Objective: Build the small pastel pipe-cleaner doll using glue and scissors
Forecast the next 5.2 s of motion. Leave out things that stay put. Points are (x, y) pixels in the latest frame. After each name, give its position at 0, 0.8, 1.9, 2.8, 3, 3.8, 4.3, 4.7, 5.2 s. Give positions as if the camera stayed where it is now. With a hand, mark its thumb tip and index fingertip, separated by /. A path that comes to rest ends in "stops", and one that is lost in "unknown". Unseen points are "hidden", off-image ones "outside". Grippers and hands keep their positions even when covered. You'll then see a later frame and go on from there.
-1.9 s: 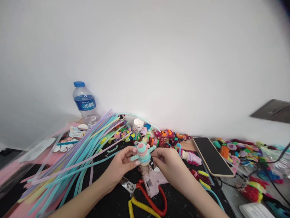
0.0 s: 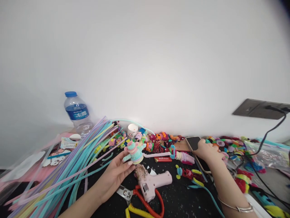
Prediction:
pastel pipe-cleaner doll: (135, 153) (136, 153) (139, 158) (139, 161) (139, 161) (139, 163) (140, 165) stops
short pale pink pipe cleaner: (157, 155) (158, 157) (152, 165) hidden hidden hidden hidden hidden hidden
left hand: (133, 161)/(131, 152) (133, 162)/(131, 152) (135, 164)/(136, 153) (136, 167)/(139, 155) (136, 168)/(138, 154) (136, 169)/(139, 155) (137, 171)/(139, 156) (137, 172)/(140, 156) (138, 172)/(140, 159)

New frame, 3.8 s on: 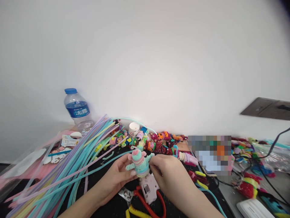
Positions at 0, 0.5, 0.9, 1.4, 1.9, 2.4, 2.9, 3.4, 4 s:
left hand: (137, 170)/(140, 155) (138, 172)/(141, 156) (138, 173)/(141, 156) (139, 173)/(141, 160) (139, 173)/(142, 156) (139, 173)/(141, 157) (139, 173)/(142, 159) stops

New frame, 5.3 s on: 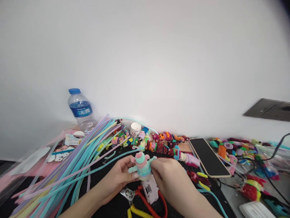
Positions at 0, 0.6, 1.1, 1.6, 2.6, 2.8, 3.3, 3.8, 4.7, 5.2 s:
pastel pipe-cleaner doll: (143, 166) (143, 165) (141, 157) (136, 156) (131, 149) (131, 150) (136, 163) (136, 165) (137, 164) (137, 161)
pink hot glue gun: (150, 188) (150, 188) (150, 188) (150, 188) (149, 183) (153, 180) (171, 181) (170, 182) (169, 179) (170, 183)
short pale pink pipe cleaner: hidden hidden hidden hidden (121, 147) (120, 156) (130, 199) (131, 201) (131, 203) (136, 202)
left hand: (140, 173)/(143, 162) (140, 172)/(144, 157) (136, 165)/(141, 150) (138, 164)/(138, 149) (128, 152)/(130, 147) (130, 156)/(131, 150) (140, 174)/(141, 154) (140, 178)/(142, 156) (141, 177)/(142, 156) (140, 172)/(140, 154)
right hand: (155, 168)/(157, 177) (154, 167)/(155, 175) (153, 164)/(151, 172) (153, 170)/(142, 167) (168, 191)/(155, 178) (165, 186)/(156, 178) (165, 188)/(176, 193) (165, 190)/(176, 192) (165, 187)/(174, 192) (167, 188)/(172, 190)

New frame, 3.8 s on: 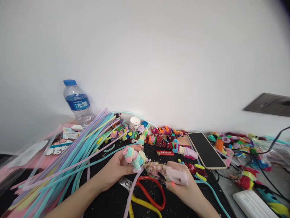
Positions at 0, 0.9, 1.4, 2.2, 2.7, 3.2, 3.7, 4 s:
pastel pipe-cleaner doll: (135, 157) (136, 157) (136, 154) (137, 158) (144, 164) (144, 166) (146, 165) (150, 165)
pink hot glue gun: (169, 174) (168, 171) (168, 175) (155, 162) (156, 157) stops
short pale pink pipe cleaner: (131, 191) (131, 193) (136, 192) (139, 193) (170, 196) (172, 194) (175, 190) (180, 182)
left hand: (140, 170)/(141, 149) (141, 169)/(142, 150) (140, 165)/(139, 147) (142, 168)/(141, 148) (146, 176)/(146, 152) (146, 175)/(147, 156) (146, 176)/(149, 159) (145, 179)/(153, 160)
right hand: (163, 182)/(174, 183) (164, 179)/(173, 183) (166, 179)/(170, 181) (156, 182)/(157, 171) (156, 180)/(155, 188) (158, 178)/(155, 186) (160, 176)/(156, 183) (161, 172)/(158, 179)

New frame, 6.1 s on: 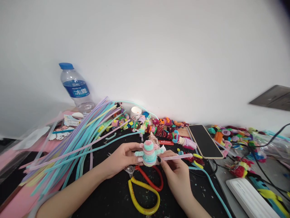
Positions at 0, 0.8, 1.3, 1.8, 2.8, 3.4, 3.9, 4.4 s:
pastel pipe-cleaner doll: (150, 154) (149, 157) (149, 157) (149, 157) (148, 152) (126, 128) (119, 123) (117, 122)
red and yellow handled scissors: (137, 176) (137, 176) (137, 176) (137, 176) (137, 176) (136, 175) (136, 175) (150, 170)
short pale pink pipe cleaner: (177, 157) (176, 157) (176, 157) (175, 158) (175, 158) (141, 123) (133, 119) (124, 109)
left hand: (144, 160)/(147, 149) (145, 163)/(144, 154) (145, 163)/(143, 155) (145, 164)/(143, 155) (144, 157)/(148, 146) (128, 133)/(127, 125) (122, 128)/(120, 120) (119, 126)/(118, 122)
right hand: (161, 158)/(159, 160) (159, 159)/(158, 160) (158, 158)/(158, 160) (158, 158)/(158, 161) (160, 158)/(157, 157) (148, 180)/(142, 171) (157, 194)/(147, 180) (161, 191)/(156, 185)

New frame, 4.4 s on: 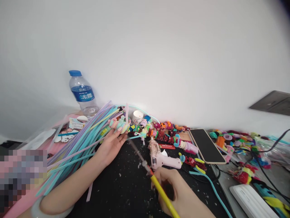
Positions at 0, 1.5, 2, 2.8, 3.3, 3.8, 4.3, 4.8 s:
pastel pipe-cleaner doll: (120, 125) (133, 141) (134, 141) (126, 130) (128, 133) (141, 152) (141, 153) (146, 153)
red and yellow handled scissors: (152, 174) (161, 165) (161, 167) (156, 172) (136, 194) stops
short pale pink pipe cleaner: (127, 113) (153, 142) (156, 143) (149, 156) (149, 156) (149, 156) (149, 156) hidden
left hand: (122, 129)/(120, 125) (139, 146)/(136, 137) (139, 147)/(136, 137) (129, 135)/(128, 130) (129, 136)/(129, 131) (142, 162)/(141, 146) (143, 164)/(141, 150) (145, 166)/(144, 150)
right hand: (163, 196)/(157, 189) (160, 169)/(163, 168) (160, 171)/(164, 175) (158, 179)/(159, 176) (144, 204)/(141, 186) (159, 193)/(155, 165) (160, 190)/(155, 164) (158, 177)/(153, 157)

